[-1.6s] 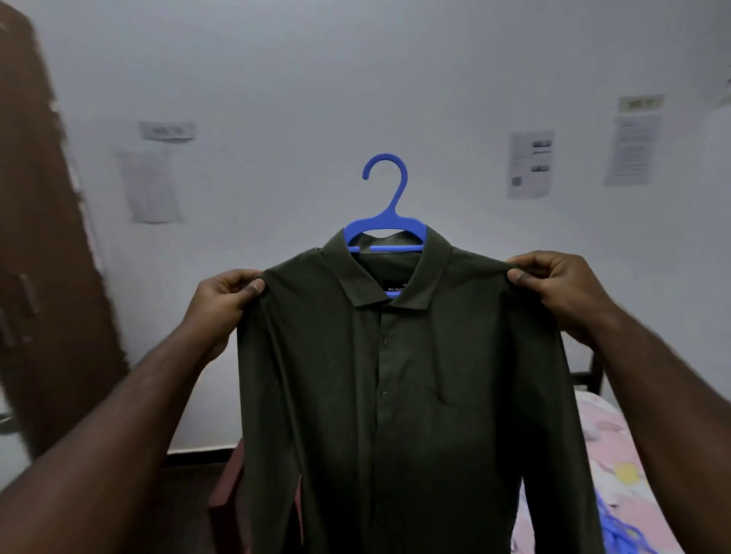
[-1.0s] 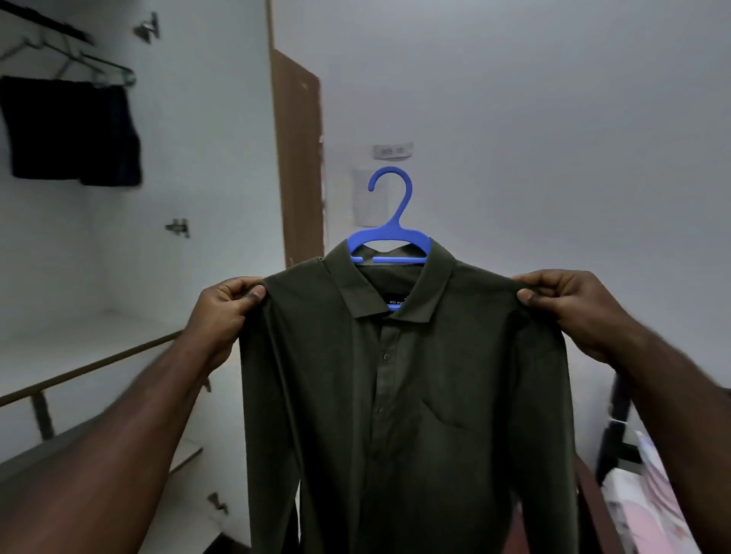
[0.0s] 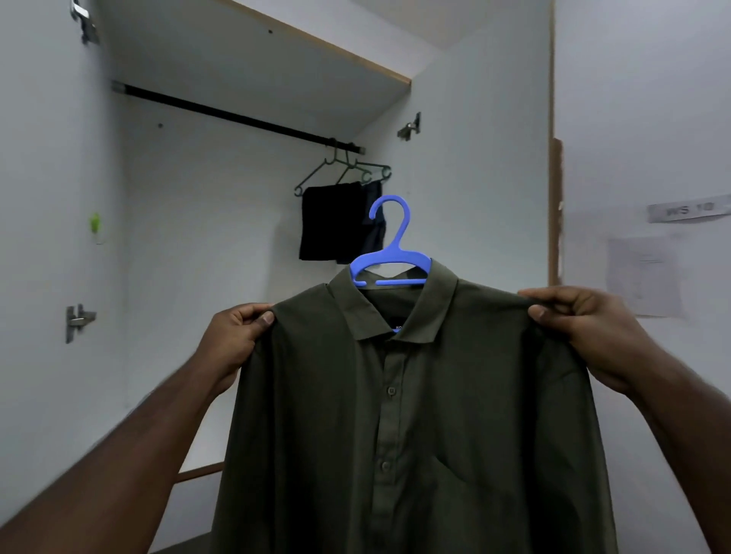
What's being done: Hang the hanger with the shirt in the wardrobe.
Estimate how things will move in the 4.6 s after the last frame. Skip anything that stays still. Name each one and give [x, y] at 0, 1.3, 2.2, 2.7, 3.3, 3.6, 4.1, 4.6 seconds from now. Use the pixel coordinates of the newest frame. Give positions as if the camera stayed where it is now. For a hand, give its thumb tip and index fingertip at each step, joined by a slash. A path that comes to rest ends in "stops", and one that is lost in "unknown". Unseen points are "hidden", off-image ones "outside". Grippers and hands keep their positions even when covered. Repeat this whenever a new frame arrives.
olive green button-up shirt: [405, 434] [322, 289] [299, 245] [312, 241] [308, 263] [308, 263] [315, 269] [318, 273]
blue plastic hanger: [391, 255] [314, 201] [297, 168] [303, 172] [305, 184] stops
left hand: [269, 316]/[279, 309] [255, 232]/[252, 225] [276, 203]/[285, 203] [286, 204]/[295, 205] [308, 243]/[313, 239] [321, 273]/[325, 269] [325, 323]/[331, 327] [309, 340]/[308, 333]
right hand: [531, 311]/[517, 297] [376, 221]/[372, 218] [346, 168]/[347, 166] [347, 168]/[347, 166] [364, 215]/[369, 214] [370, 275]/[373, 274] [360, 338]/[357, 337] [354, 351]/[354, 349]

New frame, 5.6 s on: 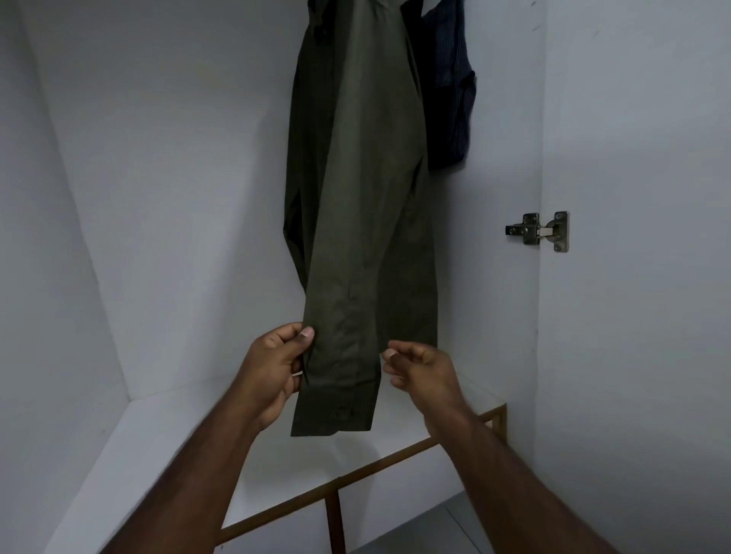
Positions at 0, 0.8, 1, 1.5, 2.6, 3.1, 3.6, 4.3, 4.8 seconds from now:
olive green button-up shirt: [360, 177] [351, 180] [343, 187] [345, 177] [336, 181] [336, 181] [331, 186] [328, 185] [337, 181]
left hand: [309, 329]/[324, 327] [306, 328]/[311, 333] [313, 322]/[318, 325] [358, 303]/[359, 307] [328, 293]/[326, 293] [261, 273]/[245, 267] [255, 273]/[254, 277] [246, 284]/[248, 278] [264, 291]/[276, 291]
right hand: [388, 351]/[387, 341] [367, 367]/[369, 363] [369, 359]/[371, 356] [409, 331]/[414, 328] [378, 321]/[381, 320] [286, 306]/[287, 302] [284, 302]/[285, 300] [277, 294]/[277, 286] [293, 298]/[293, 292]

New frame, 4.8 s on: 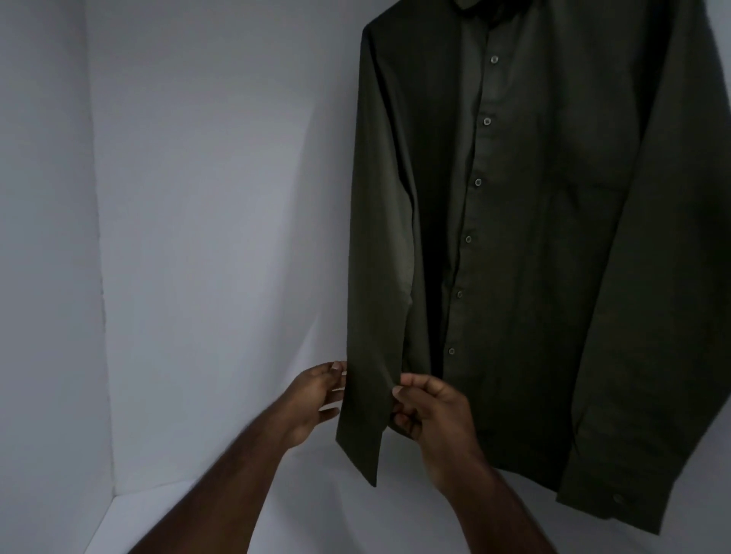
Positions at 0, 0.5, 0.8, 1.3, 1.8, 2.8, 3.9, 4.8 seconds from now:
olive green button-up shirt: [525, 223] [522, 225] [515, 224] [507, 224] [521, 225] [563, 226] [566, 234] [559, 225]
left hand: [338, 366]/[351, 365] [298, 380]/[301, 372] [261, 375]/[259, 367] [285, 378]/[287, 364] [300, 388]/[304, 380] [411, 443]/[407, 454] [434, 450]/[435, 424] [395, 340]/[402, 329]
right hand: [394, 393]/[394, 383] [380, 384]/[383, 375] [350, 384]/[352, 376] [300, 388]/[292, 381] [364, 409]/[367, 391] [472, 408]/[475, 394] [497, 407]/[499, 396] [499, 408]/[499, 396]

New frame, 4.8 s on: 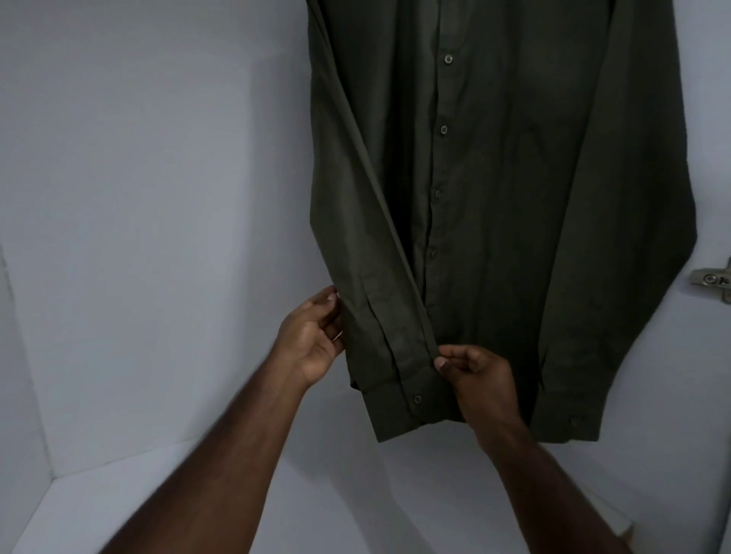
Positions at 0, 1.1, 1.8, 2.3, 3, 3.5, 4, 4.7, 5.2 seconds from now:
olive green button-up shirt: [491, 177] [495, 177] [474, 177] [472, 171] [482, 176] [470, 179] [478, 180] [473, 175] [486, 178]
left hand: [338, 301]/[345, 290] [328, 305]/[331, 303] [279, 360]/[296, 353] [256, 361]/[274, 355] [310, 365]/[319, 363] [370, 370]/[385, 354] [372, 384]/[376, 376] [338, 400]/[341, 389] [357, 390]/[362, 384]
right hand: [438, 360]/[438, 349] [424, 368]/[425, 357] [348, 371]/[349, 360] [312, 410]/[310, 393] [382, 379]/[391, 364] [384, 383]/[382, 364] [432, 377]/[431, 356] [403, 382]/[402, 366] [419, 375]/[421, 359]

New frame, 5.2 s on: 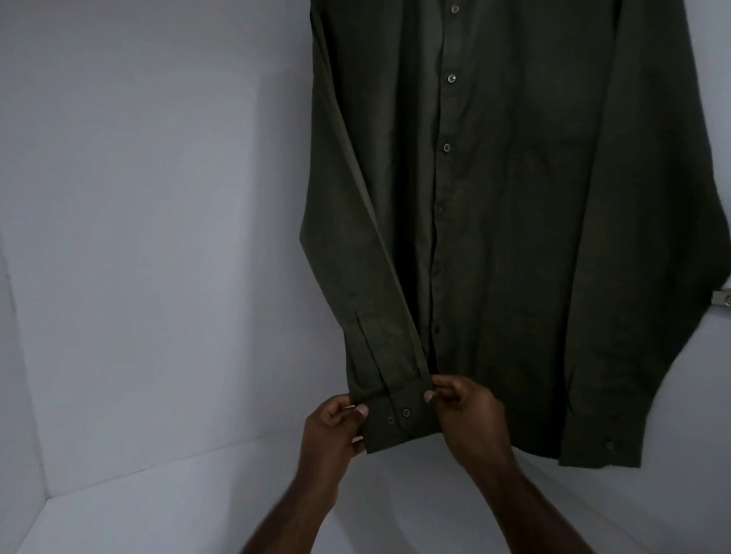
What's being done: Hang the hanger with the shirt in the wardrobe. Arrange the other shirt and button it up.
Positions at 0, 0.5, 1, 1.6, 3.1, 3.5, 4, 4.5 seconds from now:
olive green button-up shirt: [497, 194] [480, 197] [483, 202] [477, 198] [477, 198] [477, 198] hidden hidden
left hand: [364, 410]/[368, 404] [363, 376]/[358, 378] [375, 388]/[332, 360] [395, 423]/[341, 369] unknown
right hand: [427, 395]/[429, 378] [417, 366]/[421, 364] [405, 379]/[409, 359] [398, 446]/[400, 402] unknown

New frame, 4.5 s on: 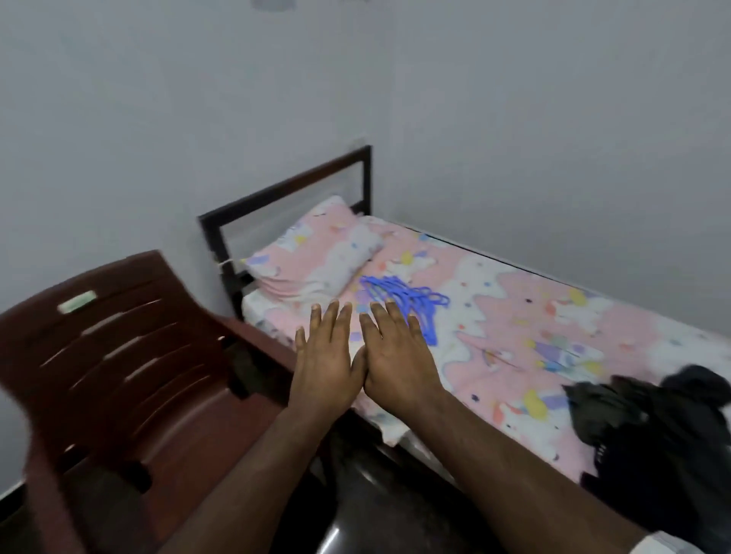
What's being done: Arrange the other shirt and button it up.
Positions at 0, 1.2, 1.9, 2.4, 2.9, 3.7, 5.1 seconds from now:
black long-sleeved shirt: [691, 440] [691, 440] [691, 440] [662, 457] [685, 423] [667, 328] [630, 237]
left hand: [363, 348]/[348, 307] [710, 398]/[694, 378] outside outside outside/[729, 373] [678, 241]/[700, 236] [595, 113]/[609, 113]
right hand: [370, 362]/[369, 319] outside outside outside outside [713, 288]/[710, 281] outside

